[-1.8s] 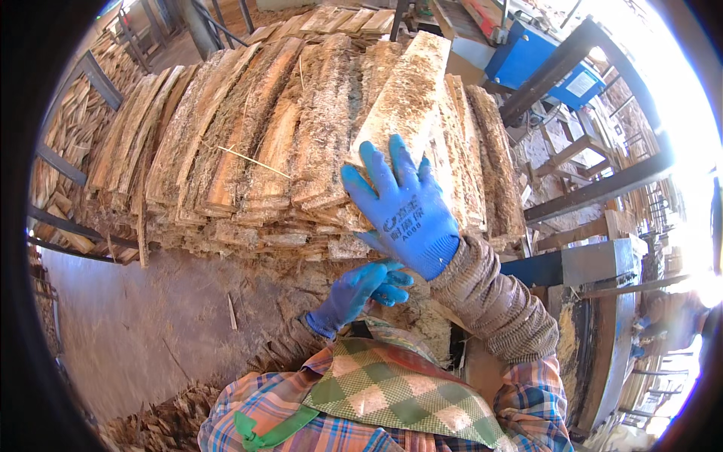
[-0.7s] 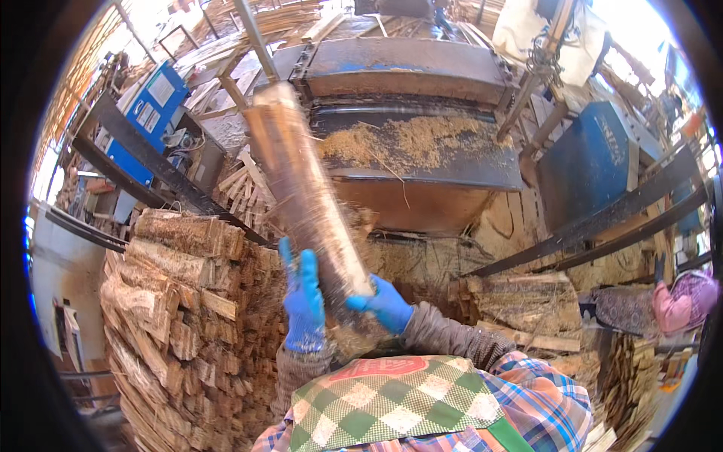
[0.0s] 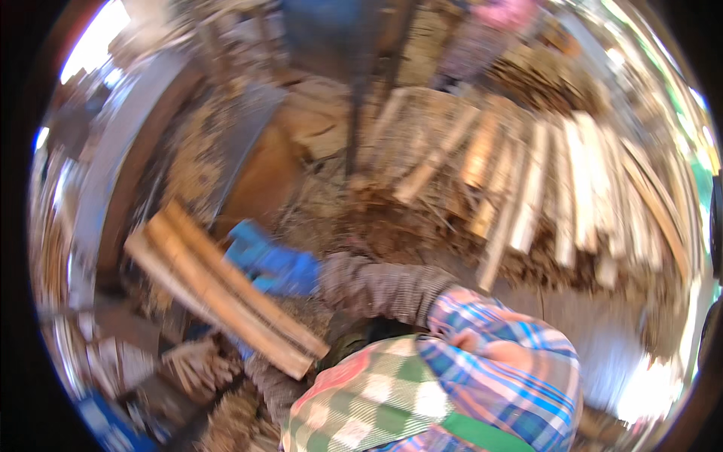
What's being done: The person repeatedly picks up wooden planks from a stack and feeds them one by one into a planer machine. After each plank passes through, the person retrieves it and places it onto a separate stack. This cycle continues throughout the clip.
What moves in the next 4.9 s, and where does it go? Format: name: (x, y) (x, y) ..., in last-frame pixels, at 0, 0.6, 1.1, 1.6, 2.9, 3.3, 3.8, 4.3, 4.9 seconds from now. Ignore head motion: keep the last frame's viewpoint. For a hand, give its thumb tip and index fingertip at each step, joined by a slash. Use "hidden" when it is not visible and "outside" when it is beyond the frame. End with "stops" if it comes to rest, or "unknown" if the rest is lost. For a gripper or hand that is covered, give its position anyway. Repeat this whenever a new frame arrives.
bunch of wooden planks: (220, 292) (214, 290) (220, 278) (224, 267) (212, 257) (211, 254) (213, 257) (217, 251) (213, 250)
thin wooden slat: (229, 247) (209, 226) (97, 140) hidden hidden hidden hidden hidden hidden
wooden plank: hidden hidden (225, 261) (235, 228) (199, 148) hidden hidden hidden hidden
wooden plank: hidden hidden hidden (232, 261) (224, 251) (223, 244) (240, 184) (230, 163) (184, 138)
left hand: (224, 308)/(245, 281) (226, 306)/(251, 278) (220, 303)/(238, 268) (221, 296)/(240, 260) (211, 281)/(237, 249) (204, 282)/(213, 254) (217, 276)/(221, 278) (223, 272)/(226, 275) (227, 270)/(233, 271)
right hand: (247, 282)/(236, 230) (271, 287)/(274, 283) (144, 176)/(148, 159) (294, 249)/(289, 228) (223, 130)/(224, 118) (216, 138)/(217, 130) (289, 203)/(281, 181) (269, 167)/(266, 152) (223, 124)/(227, 115)

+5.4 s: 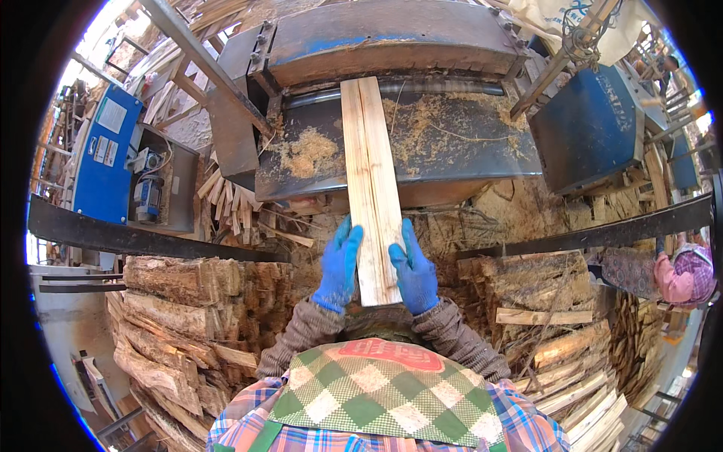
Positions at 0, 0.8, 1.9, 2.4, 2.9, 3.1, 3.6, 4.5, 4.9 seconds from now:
bunch of wooden planks: (373, 190) (352, 145) hidden hidden hidden hidden hidden hidden hidden
bunch of wooden planks: hidden hidden (159, 353) (164, 352) (183, 351) (212, 344) (319, 209) (348, 218) (348, 210)
wooden plank: hidden hidden hidden hidden hidden hidden hidden (390, 208) (493, 199)
left hand: (360, 226)/(354, 214) (357, 222)/(332, 182) (325, 356)/(333, 354) (277, 399)/(287, 378) (232, 420)/(224, 394) (205, 415)/(186, 367) (329, 289)/(354, 264) (346, 236)/(371, 232) (339, 231)/(367, 222)
right hand: (391, 250)/(409, 221) (378, 165)/(386, 147) (392, 253)/(387, 222) (212, 415)/(178, 421) (213, 413)/(207, 435) (291, 411)/(279, 431) (376, 345)/(383, 283) (408, 278)/(419, 236) (499, 257)/(509, 238)

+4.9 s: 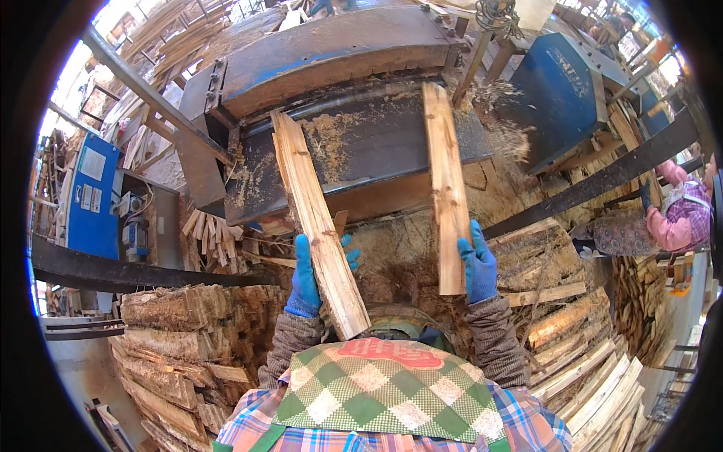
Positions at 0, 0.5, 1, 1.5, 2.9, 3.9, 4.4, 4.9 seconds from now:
bunch of wooden planks: (316, 224) (322, 213) (312, 219) (340, 215) (337, 212) (398, 175) (388, 144) hidden
wooden plank: (447, 186) (406, 170) (390, 123) hidden hidden hidden hidden hidden
wooden plank: hidden hidden hidden (349, 208) (383, 99) hidden hidden hidden
left hand: (299, 240)/(330, 230) (314, 219)/(337, 213) (314, 224)/(339, 223) (326, 227)/(336, 219) (348, 216)/(329, 225) (431, 270)/(406, 225) (409, 187)/(387, 159) (395, 182)/(376, 163)
right hand: (462, 241)/(472, 222) (433, 211)/(440, 191) (427, 128)/(435, 117) (391, 209)/(398, 183) (421, 116)/(428, 113) (427, 218)/(431, 204) (414, 144)/(415, 126) (410, 120)/(417, 107)

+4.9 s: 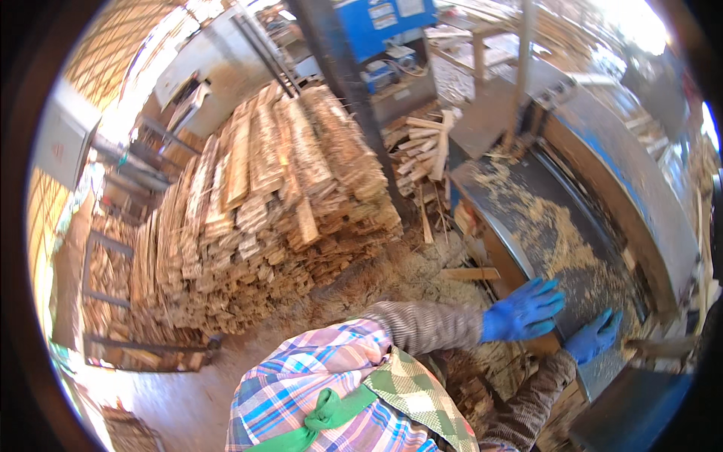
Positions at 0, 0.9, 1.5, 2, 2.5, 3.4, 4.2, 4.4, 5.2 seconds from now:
bunch of wooden planks: (303, 145) (269, 161) (432, 217) (502, 307) (529, 290) (518, 284) (519, 267) (520, 266) (524, 287)
bark-edged wooden plank: hidden hidden hidden (560, 355) (584, 352) hidden hidden hidden hidden
wooden plank: hidden hidden hidden hidden hidden (540, 302) (573, 296) (591, 278) hidden
left hand: (549, 325)/(561, 299) (281, 224)/(315, 216) (401, 233)/(464, 264) (482, 312)/(493, 324) (518, 297)/(521, 302) (502, 276)/(512, 294) (501, 266)/(510, 281) (496, 267)/(506, 285) (517, 300)/(519, 276)
right hand: (606, 310)/(618, 309) (308, 204)/(281, 192) (390, 355)/(431, 333) (505, 397)/(520, 392) (545, 390)/(556, 387) (516, 348)/(541, 344) (561, 328)/(577, 330) (598, 308)/(609, 312) (490, 356)/(514, 351)

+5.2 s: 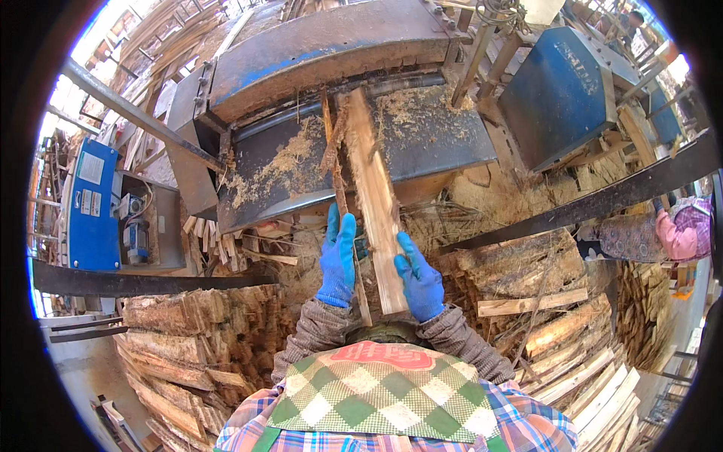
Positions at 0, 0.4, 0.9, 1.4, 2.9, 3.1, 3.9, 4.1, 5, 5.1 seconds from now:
bunch of wooden planks: (342, 203) (324, 201) (324, 197) (337, 200) hidden hidden hidden hidden hidden hidden
wooden plank: (376, 201) (379, 175) (363, 119) hidden hidden hidden hidden hidden hidden hidden
bunch of wooden planks: hidden hidden hidden hidden (169, 379) (162, 376) (209, 337) (283, 269) (333, 218) (344, 217)
wooden plank: hidden hidden hidden hidden hidden hidden hidden hidden (351, 210) (371, 211)
left hand: (347, 217)/(331, 204) (325, 213)/(306, 199) (329, 222)/(308, 207) (341, 213)/(326, 199) (317, 338)/(319, 329) (284, 369)/(288, 354) (216, 317)/(241, 279) (265, 229)/(320, 198) (339, 255)/(349, 240) (348, 247)/(356, 235)
right hand: (395, 259)/(402, 232) (403, 220)/(407, 196) (398, 125)/(406, 116) (375, 219)/(377, 200) (262, 294)/(258, 270) (208, 374)/(198, 337) (390, 374)/(373, 318) (402, 344)/(404, 293) (359, 291)/(380, 245) (386, 278)/(403, 246)

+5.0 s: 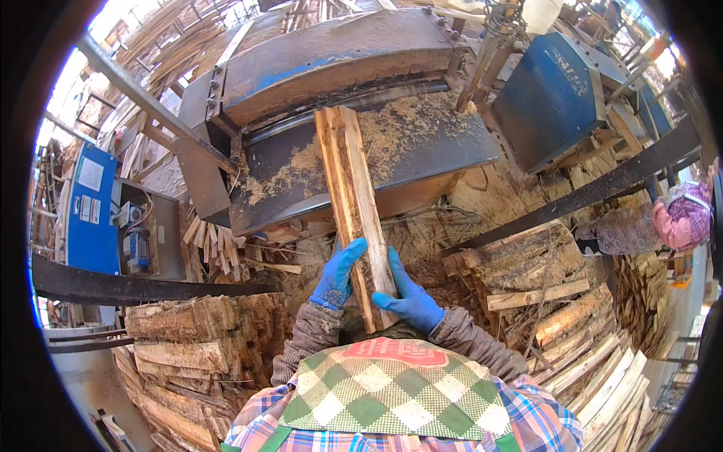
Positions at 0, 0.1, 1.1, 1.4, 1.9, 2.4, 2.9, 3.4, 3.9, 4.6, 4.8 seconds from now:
bunch of wooden planks: (356, 215) (366, 214) (373, 180) (365, 187) (358, 193) (346, 195) (342, 194) (365, 196) (436, 178) (412, 110) (406, 98)
wooden plank: (368, 209) (387, 210) (417, 137) (405, 103) hidden hidden hidden hidden hidden hidden hidden
wooden plank: hidden hidden hidden (364, 193) (393, 193) (413, 164) (394, 113) hidden hidden hidden hidden
left hand: (358, 253)/(365, 240) (366, 246)/(372, 235) (365, 197)/(377, 199) (355, 201)/(362, 205) (350, 196)/(361, 195) (333, 205)/(335, 211) (335, 210)/(335, 217) (364, 208)/(368, 215) (347, 169)/(323, 154) (335, 173)/(312, 156) (337, 169)/(315, 152)
right hand: (380, 287)/(396, 243) (404, 274)/(418, 244) (443, 151)/(448, 140) (441, 119)/(444, 115) (423, 242)/(427, 222) (440, 197)/(445, 184) (431, 132)/(437, 123) (397, 248)/(408, 215) (451, 231)/(461, 207) (414, 132)/(419, 117) (400, 112)/(404, 99)

